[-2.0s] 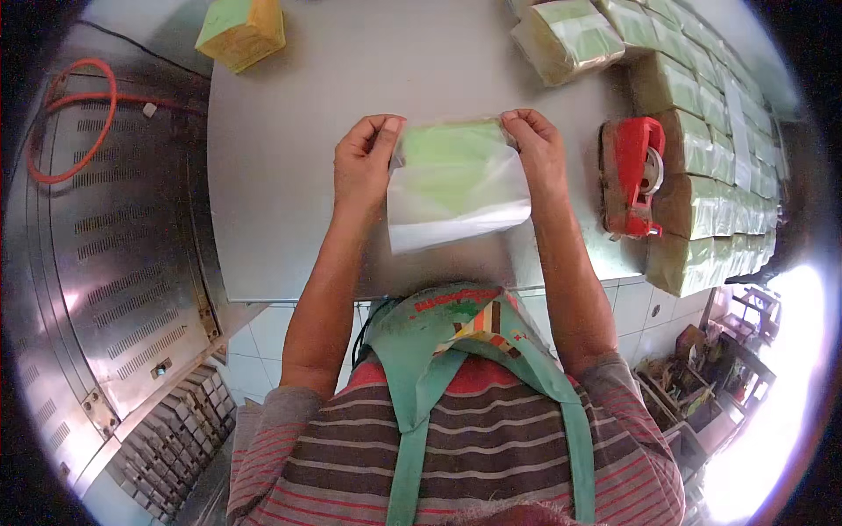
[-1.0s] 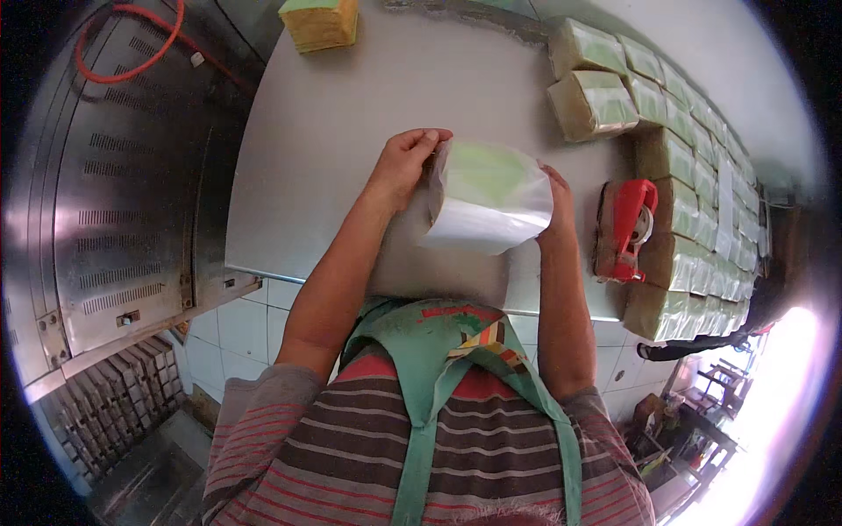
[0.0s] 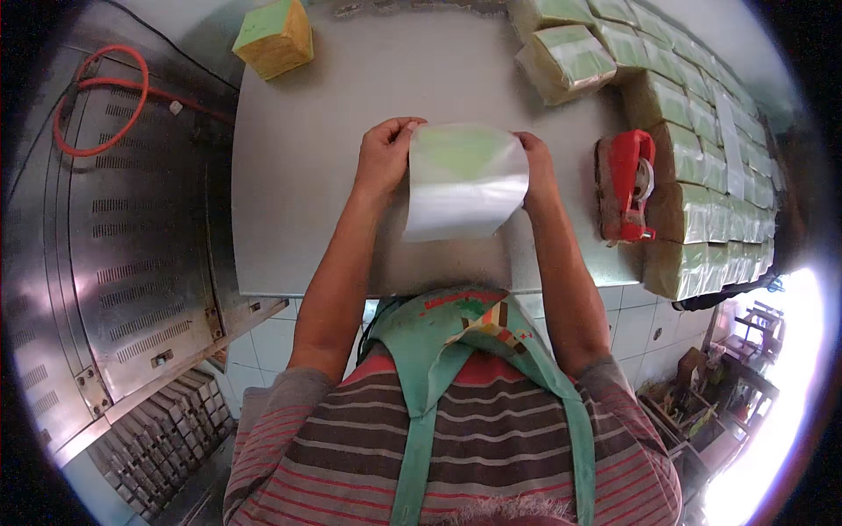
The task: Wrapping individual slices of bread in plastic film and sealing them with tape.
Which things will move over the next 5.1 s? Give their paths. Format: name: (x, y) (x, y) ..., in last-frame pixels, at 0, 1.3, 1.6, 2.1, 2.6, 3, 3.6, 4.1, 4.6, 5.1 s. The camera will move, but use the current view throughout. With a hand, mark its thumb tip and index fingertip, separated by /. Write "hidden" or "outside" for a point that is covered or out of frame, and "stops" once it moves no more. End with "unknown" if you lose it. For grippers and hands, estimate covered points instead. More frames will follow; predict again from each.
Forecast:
clear plastic bag: (466, 181) (405, 171) (406, 171) (432, 180) (466, 182) (471, 176) (456, 183) (462, 188) stops
left hand: (414, 123)/(425, 128) (397, 134)/(409, 134) (398, 138)/(406, 133) (377, 127)/(393, 123) (407, 144)/(417, 134) (414, 141)/(428, 142) (402, 193)/(410, 180) (405, 193)/(403, 185) (416, 205)/(418, 195) (410, 200)/(413, 189)
right hand: (503, 134)/(497, 140) (475, 132)/(470, 139) (471, 130)/(469, 137) (485, 134)/(488, 138) (493, 134)/(499, 129) (495, 136)/(497, 131) (502, 191)/(497, 177) (497, 191)/(491, 185) (509, 207)/(501, 202) (495, 208)/(499, 203)

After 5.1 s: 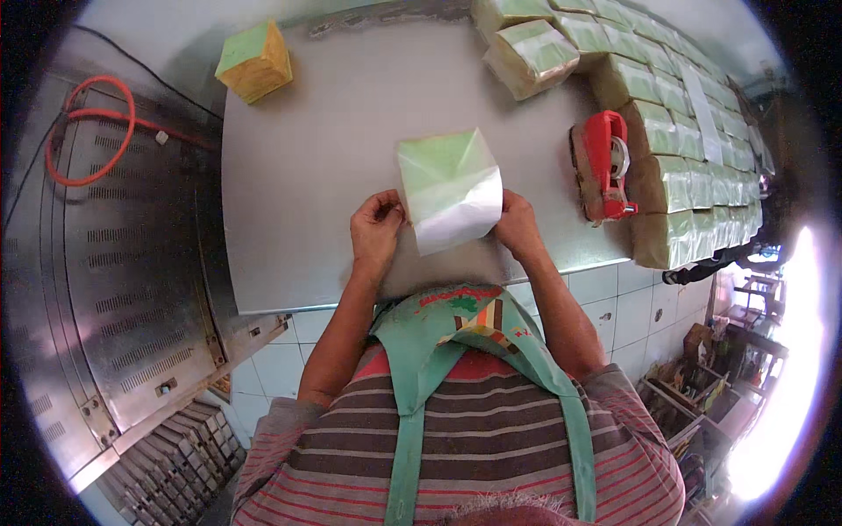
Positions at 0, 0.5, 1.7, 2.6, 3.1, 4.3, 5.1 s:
green sliced bread loaf: (446, 180) (446, 180) (426, 202) (437, 277) (448, 224) stops
clear plastic bag: (450, 191) (429, 194) (417, 209) (434, 265) (444, 230) (459, 222) (452, 221)
left hand: (399, 207)/(401, 196) (394, 203)/(392, 194) (381, 238)/(384, 240) (386, 305)/(410, 282) (419, 262)/(408, 238) (389, 231)/(392, 229) (376, 175)/(369, 168)
right hand: (482, 206)/(486, 201) (469, 198)/(467, 196) (437, 192)/(432, 173) (480, 238)/(441, 229) (485, 214)/(488, 225) (537, 194)/(543, 198) (541, 250)/(544, 248)

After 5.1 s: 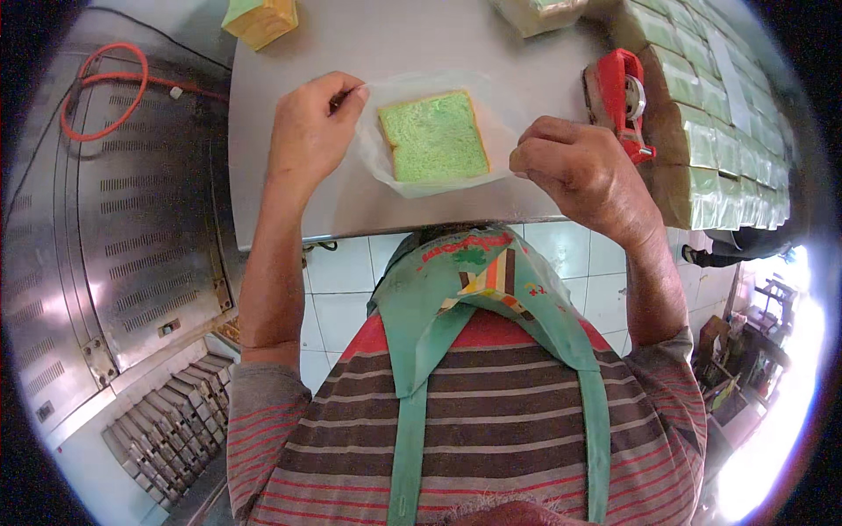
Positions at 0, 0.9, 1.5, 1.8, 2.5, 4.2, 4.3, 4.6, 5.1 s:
clear plastic bag: (435, 135) (420, 139) (434, 142) (439, 129) (440, 145) (434, 158) (431, 160) (450, 154) (449, 157)
left hand: (360, 95)/(357, 91) (349, 99)/(346, 73) (351, 198)/(348, 180) (463, 188)/(466, 170) (413, 82)/(449, 83) (390, 199)/(329, 156) (399, 209)/(341, 170) (435, 184)/(432, 165) (414, 158)/(412, 142)
right hand: (535, 169)/(538, 166) (471, 55)/(466, 39) (523, 179)/(509, 157) (500, 201)/(509, 150) (460, 202)/(459, 171) (494, 148)/(495, 140) (493, 148)/(494, 140) (497, 144)/(503, 136) (498, 148)/(504, 141)

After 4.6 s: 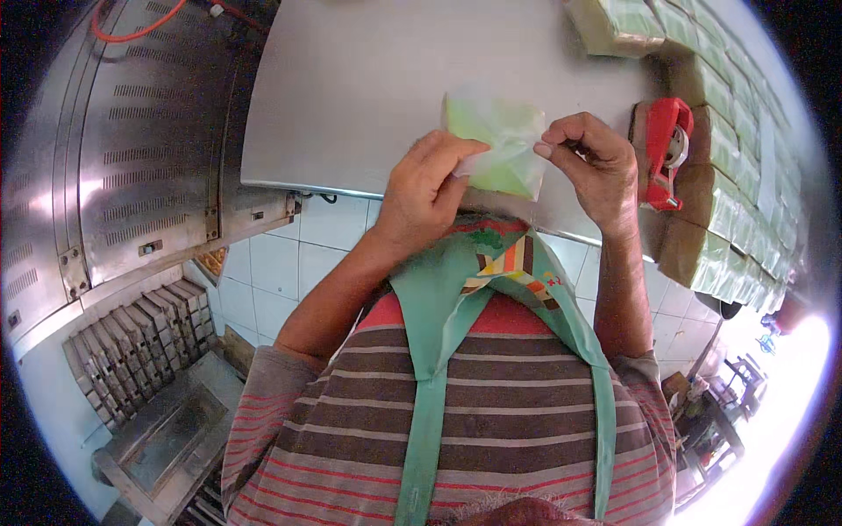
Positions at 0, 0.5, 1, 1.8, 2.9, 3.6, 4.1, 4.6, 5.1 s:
left hand: (469, 168)/(472, 148) (455, 136)/(457, 119) (437, 136)/(434, 101) (446, 126)/(460, 107) (453, 139)/(446, 131) (439, 153)/(441, 137) (437, 138)/(435, 127) (447, 154)/(443, 134) (443, 140)/(433, 137)

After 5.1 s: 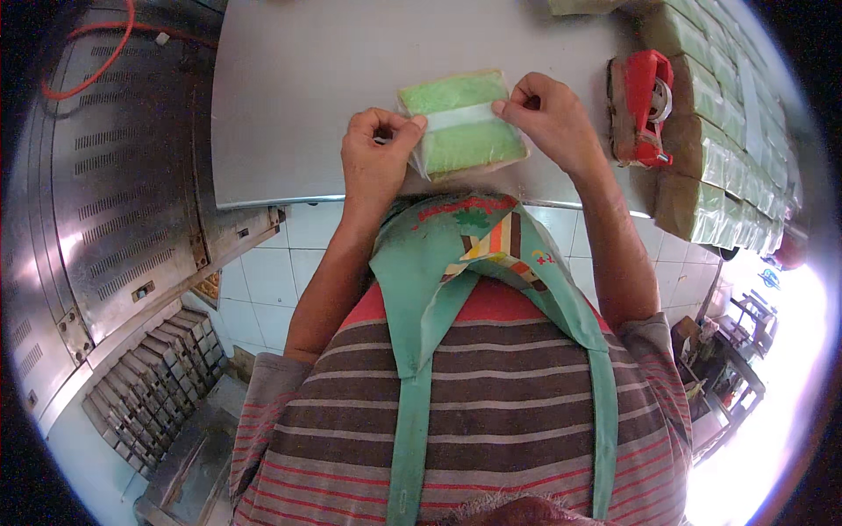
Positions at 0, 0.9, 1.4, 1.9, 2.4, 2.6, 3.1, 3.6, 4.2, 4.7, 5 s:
green sliced bread loaf: (460, 125) (475, 80) (490, 84) (490, 89) (490, 105) (489, 106) (497, 110) (496, 110) (496, 110) (499, 114) (503, 115)
clear plastic bag: (460, 125) (461, 80) (475, 82) (482, 87) (491, 105) (490, 105) (495, 109) (490, 108) (493, 109) (500, 114) (503, 115)
left hand: (418, 126)/(408, 125) (416, 63)/(407, 29) (428, 59)/(423, 25) (440, 74)/(435, 40) (463, 97)/(457, 64) (465, 99)/(458, 66) (452, 98)/(448, 63) (435, 96)/(437, 61) (443, 105)/(441, 71) (464, 118)/(462, 83) (462, 120)/(457, 83)
right hand: (498, 109)/(517, 108) (644, 142)/(674, 143) (645, 122)/(640, 125) (625, 160)/(625, 165) (534, 77)/(540, 77) (530, 77)/(547, 78) (590, 98)/(606, 101) (646, 123)/(643, 128) (618, 161)/(615, 166) (485, 100)/(500, 101) (497, 120)/(524, 122)

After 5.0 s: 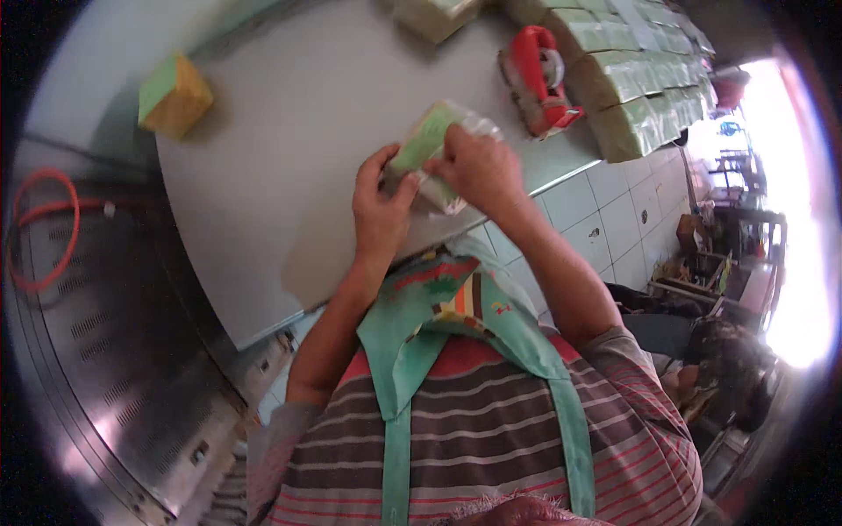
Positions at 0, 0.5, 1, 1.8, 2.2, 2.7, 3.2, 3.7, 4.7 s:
green sliced bread loaf: (442, 155) (448, 107) (456, 22) stops
clear plastic bag: (442, 155) (448, 107) (456, 22) stops
green sliced bread loaf: (175, 97) (175, 97) (175, 97) (175, 97) (184, 92) (297, 159) (299, 164) (315, 142) (315, 142)
clear plastic bag: hidden hidden hidden hidden hidden hidden (639, 18) (614, 16) (451, 151)
left hand: (411, 177)/(390, 148) (432, 116)/(393, 103) (437, 21)/(411, 17) (130, 139)/(155, 134) (160, 118)/(177, 114) (269, 221)/(285, 200) (240, 233)/(255, 212) (222, 284)/(234, 270) (410, 154)/(362, 122)
right hand: (438, 161)/(460, 150) (466, 117)/(480, 106) (461, 58)/(498, 31) (297, 103)/(302, 79) (234, 99)/(218, 86) (371, 192)/(343, 153) (639, 54)/(640, 50) (637, 53)/(636, 51) (485, 156)/(481, 123)

